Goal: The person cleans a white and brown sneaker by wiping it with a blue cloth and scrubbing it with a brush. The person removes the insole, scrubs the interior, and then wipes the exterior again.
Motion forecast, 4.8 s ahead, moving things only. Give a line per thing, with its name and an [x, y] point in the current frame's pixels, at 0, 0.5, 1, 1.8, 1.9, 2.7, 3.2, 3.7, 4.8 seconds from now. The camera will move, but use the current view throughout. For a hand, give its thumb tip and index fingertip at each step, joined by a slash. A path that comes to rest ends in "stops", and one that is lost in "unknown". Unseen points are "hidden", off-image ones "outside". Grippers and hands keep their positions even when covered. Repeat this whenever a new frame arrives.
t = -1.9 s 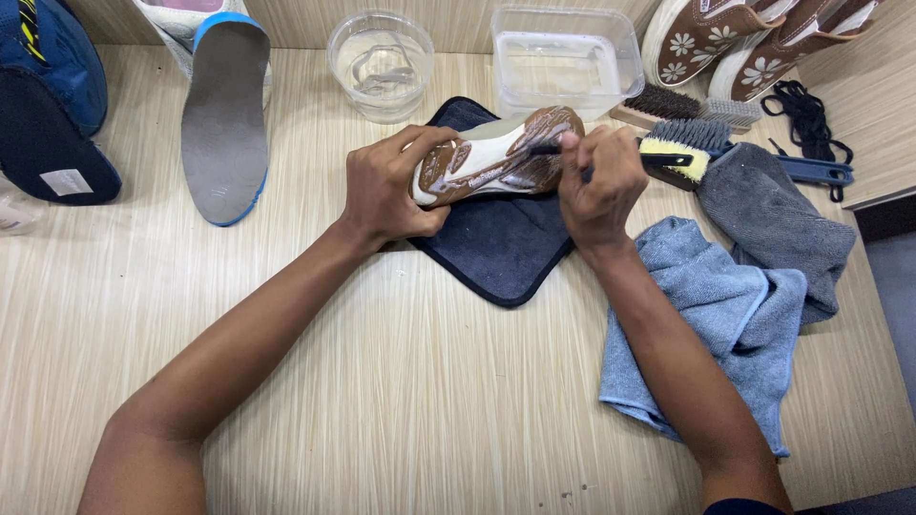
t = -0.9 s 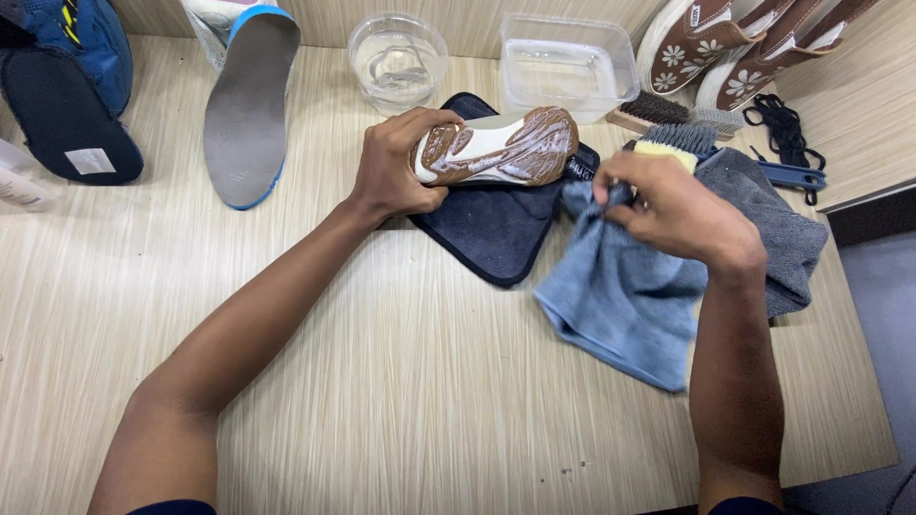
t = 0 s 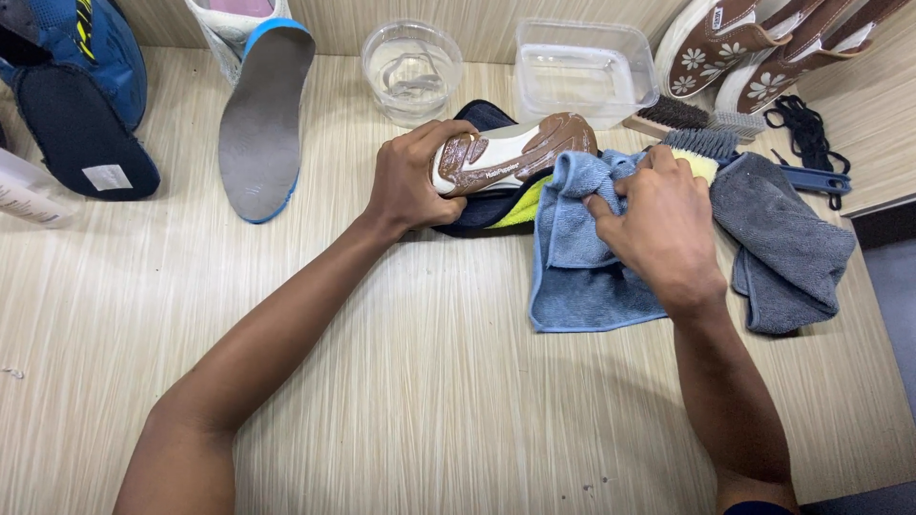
white and brown sneaker: [512, 154] [499, 156] [514, 155] [517, 159] [516, 164] [518, 159] [524, 167] [530, 170] [531, 174]
light blue cloth: [594, 246] [564, 195] [607, 331] [544, 305] [563, 270] [554, 284] [538, 297] [545, 303] [564, 305]
left hand: [459, 198]/[476, 133] [463, 193]/[473, 134] [457, 193]/[475, 130] [460, 201]/[480, 134] [463, 206]/[487, 142] [469, 209]/[474, 144] [488, 212]/[495, 156] [486, 216]/[504, 163] [484, 223]/[502, 163]
right hand: [594, 206]/[614, 194] [554, 198]/[520, 129] [554, 278]/[567, 263] [587, 201]/[591, 204] [617, 146]/[620, 122] [514, 168]/[515, 153] [449, 225]/[441, 209] [468, 210]/[459, 185] [482, 222]/[477, 211]

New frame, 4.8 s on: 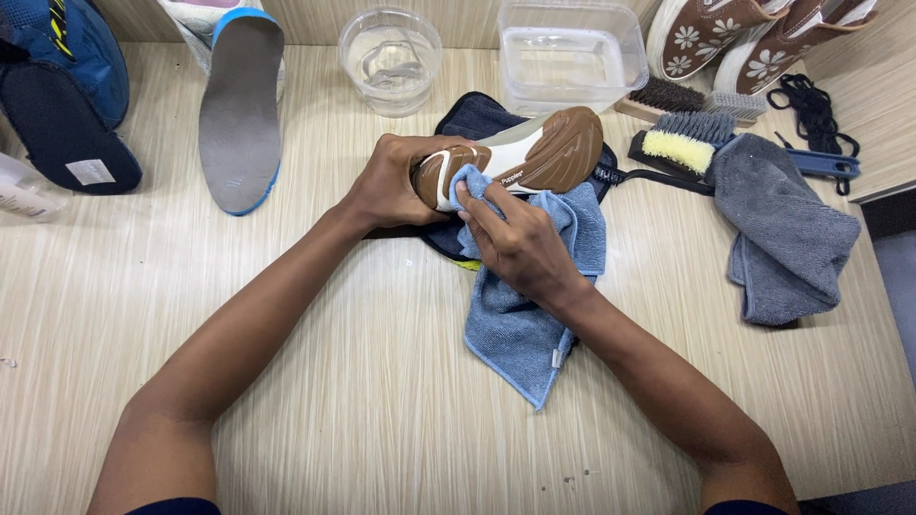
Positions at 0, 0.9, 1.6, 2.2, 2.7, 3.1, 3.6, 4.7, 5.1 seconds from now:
white and brown sneaker: [508, 160] [501, 143] [505, 144] [496, 147] [503, 145] [492, 141] [493, 137] [492, 136] [478, 150]
light blue cloth: [527, 293] [528, 281] [549, 246] [552, 246] [538, 276] [545, 256] [549, 258] [611, 351] [611, 351]
left hand: [462, 212]/[478, 149] [432, 186]/[459, 127] [436, 183]/[459, 126] [437, 190]/[467, 127] [433, 189]/[458, 125] [425, 180]/[451, 115] [421, 181]/[447, 90] [434, 167]/[444, 104] [407, 162]/[417, 101]
right hand: [458, 210]/[454, 199] [509, 168]/[514, 135] [600, 127]/[599, 103] [596, 112]/[587, 98] [532, 163]/[538, 147] [584, 136]/[581, 123] [586, 134]/[581, 123] [615, 213]/[634, 176] [575, 194]/[569, 119]

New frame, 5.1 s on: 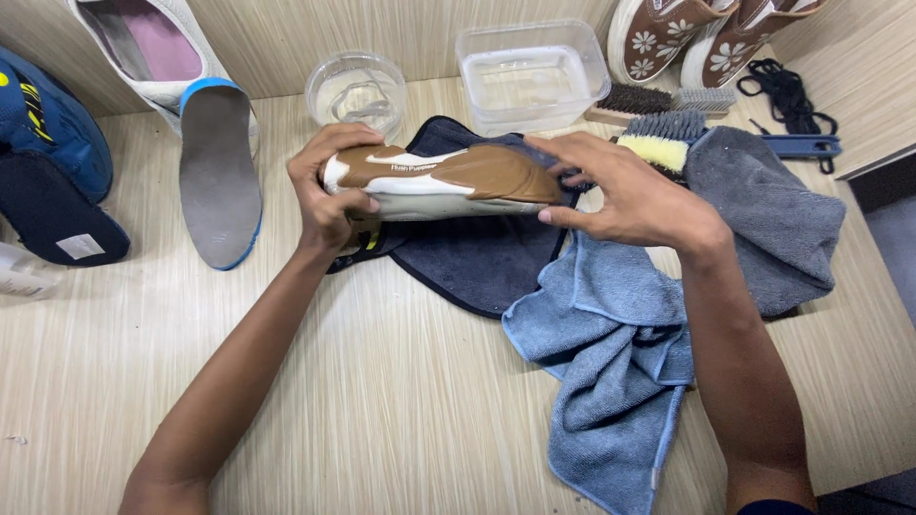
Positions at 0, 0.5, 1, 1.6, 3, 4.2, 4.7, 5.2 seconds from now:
white and brown sneaker: [444, 180] [450, 190] [453, 186] [451, 181] [438, 187] [443, 168] [441, 199] [401, 188]
dark navy cloth: [479, 246] [479, 246] [479, 246] [479, 246] [479, 246] [504, 224] [496, 244] [450, 240]
left hand: [376, 200]/[379, 140] [384, 157]/[386, 151] [394, 191]/[383, 166] [431, 200]/[438, 183] [354, 131]/[442, 137] [439, 153]/[445, 144] [395, 118]/[468, 150] [405, 168]/[372, 193]
right hand: [543, 213]/[529, 139] [513, 220]/[506, 183] [513, 178]/[520, 173] [521, 189]/[522, 171] [531, 197]/[504, 132] [461, 290]/[429, 283] [488, 262]/[463, 275] [499, 198]/[495, 183]

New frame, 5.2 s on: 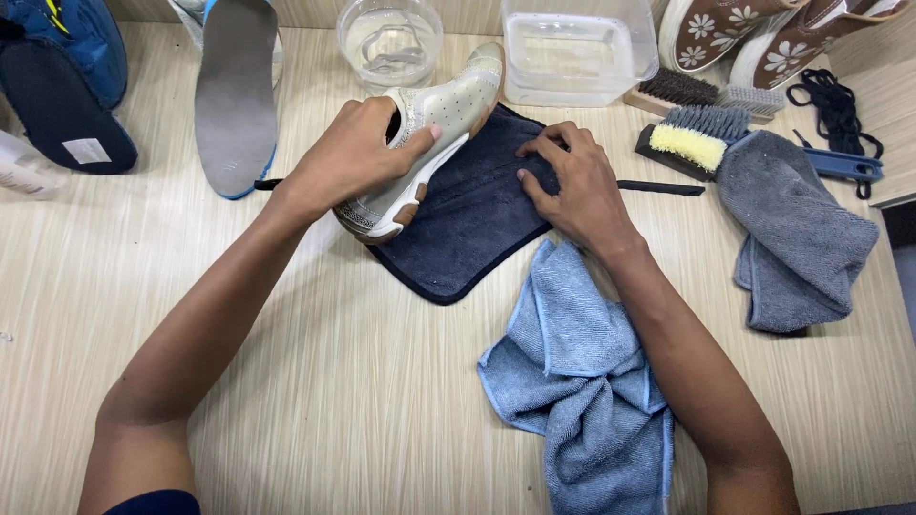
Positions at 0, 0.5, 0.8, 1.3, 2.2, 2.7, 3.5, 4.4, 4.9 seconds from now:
white and brown sneaker: [424, 143] [409, 109] [392, 132] [425, 188] [419, 188] [394, 144] [483, 198] [439, 238] [461, 203]
light blue cloth: [584, 379] [584, 379] [584, 379] [584, 379] [584, 379] [584, 379] [398, 334] [495, 179] [401, 294]
dark navy cloth: [465, 207] [463, 199] [461, 196] [539, 176] [582, 167] [612, 202] stops
gray cloth: [794, 229] [794, 229] [794, 229] [794, 229] [820, 235] stops
yellow-bristled brush: [683, 150] [683, 150] [683, 150] [695, 151] [748, 153] [734, 153] stops
left hand: [431, 122]/[393, 145] [411, 153]/[365, 54] [356, 169]/[412, 103] [413, 202]/[446, 193] [403, 225]/[442, 175] [357, 132]/[358, 144] [435, 200]/[442, 241] [434, 206]/[431, 234] [430, 209]/[446, 201]
right hand: [521, 172]/[520, 156] [521, 172]/[520, 154] [521, 173]/[522, 152] [604, 170]/[591, 151] [664, 145]/[650, 144] [512, 219]/[547, 134] [400, 312]/[363, 286] [528, 171]/[518, 128] [379, 353]/[360, 342]

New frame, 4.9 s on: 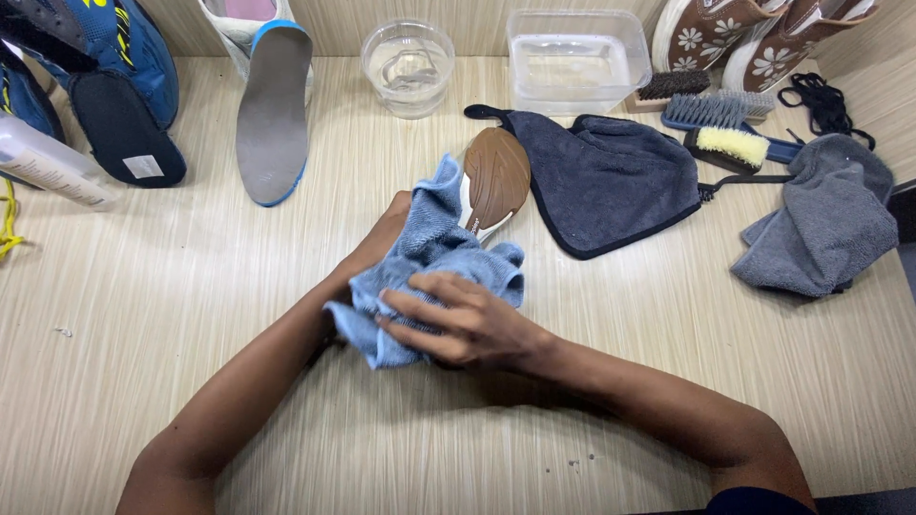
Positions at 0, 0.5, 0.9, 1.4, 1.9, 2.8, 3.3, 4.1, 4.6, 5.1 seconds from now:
white and brown sneaker: [475, 203] [456, 239] [464, 221] [457, 223] [461, 230] [461, 210] [461, 206] [480, 185] [493, 176] [480, 186]
light blue cloth: [426, 272] [487, 210] [607, 131] [549, 211] [531, 186] [534, 194] [519, 200] [461, 302] [475, 264] [514, 307]
left hand: [447, 209]/[462, 202] [460, 200]/[462, 233] [460, 223]/[454, 225] [461, 232]/[462, 223] [468, 231]/[468, 228] [477, 169]/[456, 194] [477, 159]/[474, 180] [487, 153]/[484, 177] [486, 162]/[485, 177] [478, 159]/[477, 179]
right hand: [406, 333]/[388, 325] [477, 218]/[484, 190] [657, 122]/[656, 70] [566, 188]/[521, 136] [531, 164]/[505, 126] [557, 178]/[546, 97] [537, 192]/[520, 125] [404, 317]/[371, 287] [436, 263]/[411, 238] [484, 277]/[478, 243]

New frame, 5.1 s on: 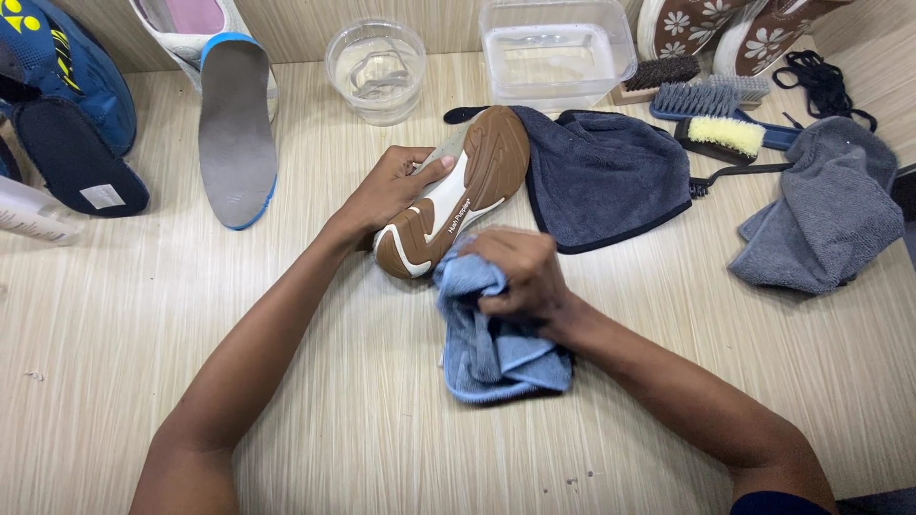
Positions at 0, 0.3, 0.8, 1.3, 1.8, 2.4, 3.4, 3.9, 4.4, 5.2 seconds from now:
white and brown sneaker: [455, 193] [436, 207] [445, 189] [386, 216] [387, 210] [449, 118] [467, 136] [498, 191] [487, 170] [463, 201]
light blue cloth: [494, 326] [498, 209] [485, 306] [575, 171] [574, 167] [479, 307] [653, 297] [705, 270] stops
dark navy cloth: [604, 177] [604, 177] [604, 177] [604, 177] [604, 177] [585, 205] [551, 281] stops
left hand: [451, 165]/[452, 185] [457, 165]/[457, 184] [444, 163]/[448, 169] [383, 251]/[412, 215] [403, 248]/[416, 216] [443, 156]/[465, 132] [463, 166]/[494, 143] [521, 233]/[535, 218] [486, 191]/[468, 178] [532, 183]/[520, 161]
right hand: [463, 293]/[454, 257] [492, 150]/[499, 100] [445, 252]/[475, 233] [633, 109]/[642, 124] [637, 115]/[633, 122] [451, 248]/[440, 161] [735, 239]/[657, 240] [554, 164]/[552, 110] [547, 155]/[561, 102] [556, 166]/[566, 121]

